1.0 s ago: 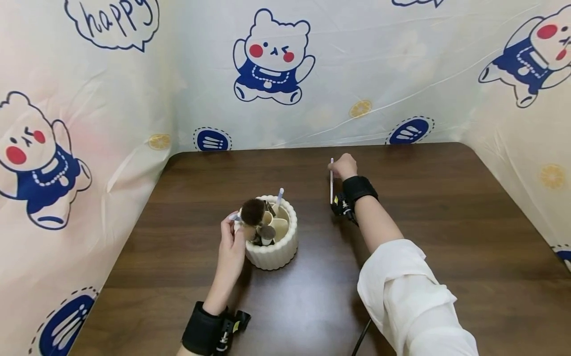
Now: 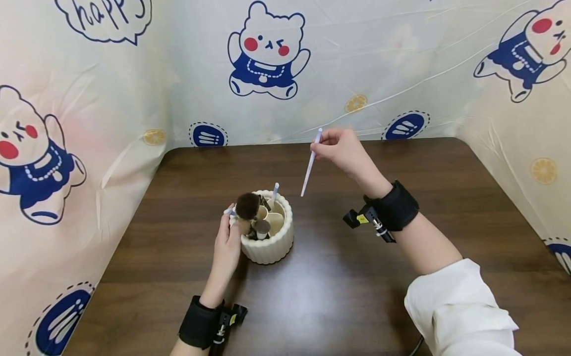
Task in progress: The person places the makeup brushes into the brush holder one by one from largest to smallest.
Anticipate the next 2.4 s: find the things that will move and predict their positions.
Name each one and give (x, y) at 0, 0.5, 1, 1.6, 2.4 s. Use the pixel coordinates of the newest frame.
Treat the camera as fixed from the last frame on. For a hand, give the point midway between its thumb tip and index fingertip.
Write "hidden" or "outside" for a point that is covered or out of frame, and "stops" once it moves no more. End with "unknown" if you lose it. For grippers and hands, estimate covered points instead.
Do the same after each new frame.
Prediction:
thin lavender makeup brush: (310, 162) (288, 192) (275, 214) (271, 222) (271, 224)
right hand: (304, 148) (280, 178) (265, 210) (263, 223) (264, 225)

